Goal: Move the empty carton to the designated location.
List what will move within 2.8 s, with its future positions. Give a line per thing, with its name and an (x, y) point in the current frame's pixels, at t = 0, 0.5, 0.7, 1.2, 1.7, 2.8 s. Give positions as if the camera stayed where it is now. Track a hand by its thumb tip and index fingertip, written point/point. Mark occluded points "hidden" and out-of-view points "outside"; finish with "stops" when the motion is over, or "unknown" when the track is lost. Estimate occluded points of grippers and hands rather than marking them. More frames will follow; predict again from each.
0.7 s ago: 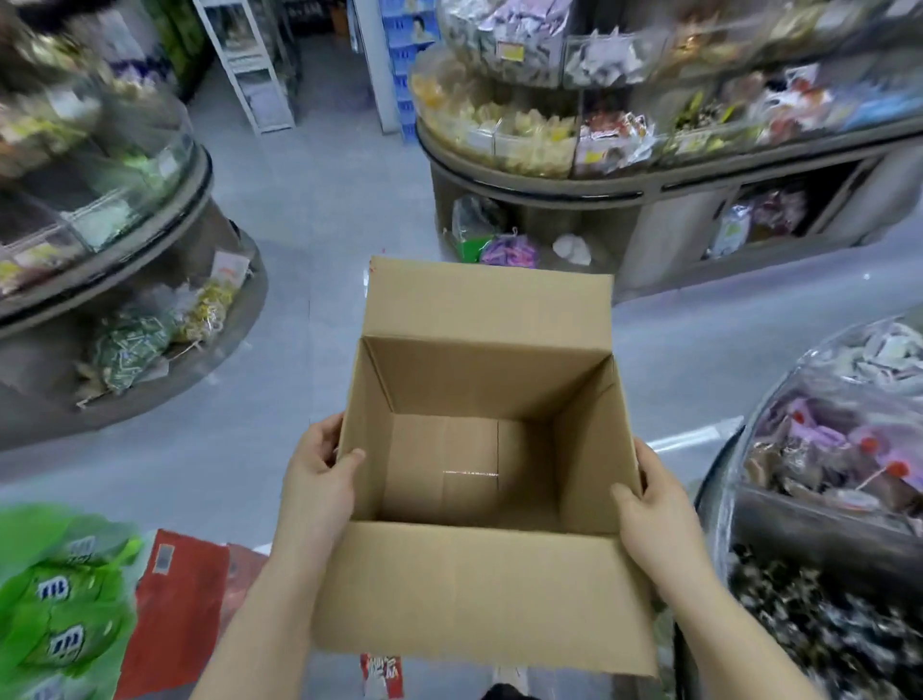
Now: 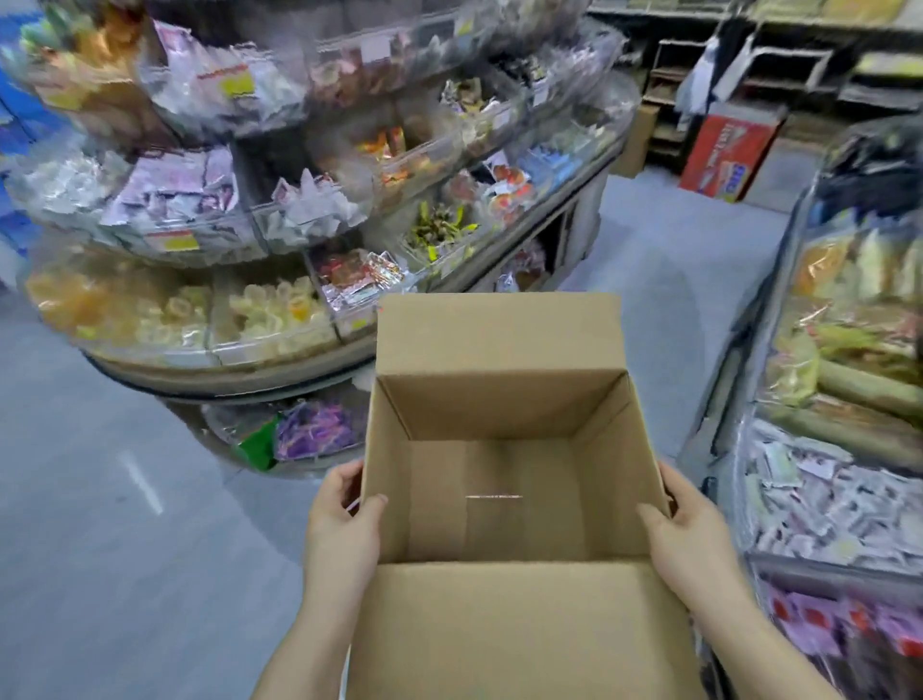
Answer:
open brown cardboard carton: (508, 491) (611, 270) (628, 224) (673, 151) (728, 107) (777, 107)
left hand: (379, 498)/(379, 465) (528, 263)/(536, 240) (557, 219)/(566, 197) (621, 146)/(627, 134) (678, 110)/(684, 98) (744, 106)/(746, 100)
right hand: (643, 515)/(626, 448) (696, 297)/(691, 266) (700, 249)/(704, 225) (724, 167)/(729, 149) (777, 111)/(776, 99) (812, 111)/(813, 104)

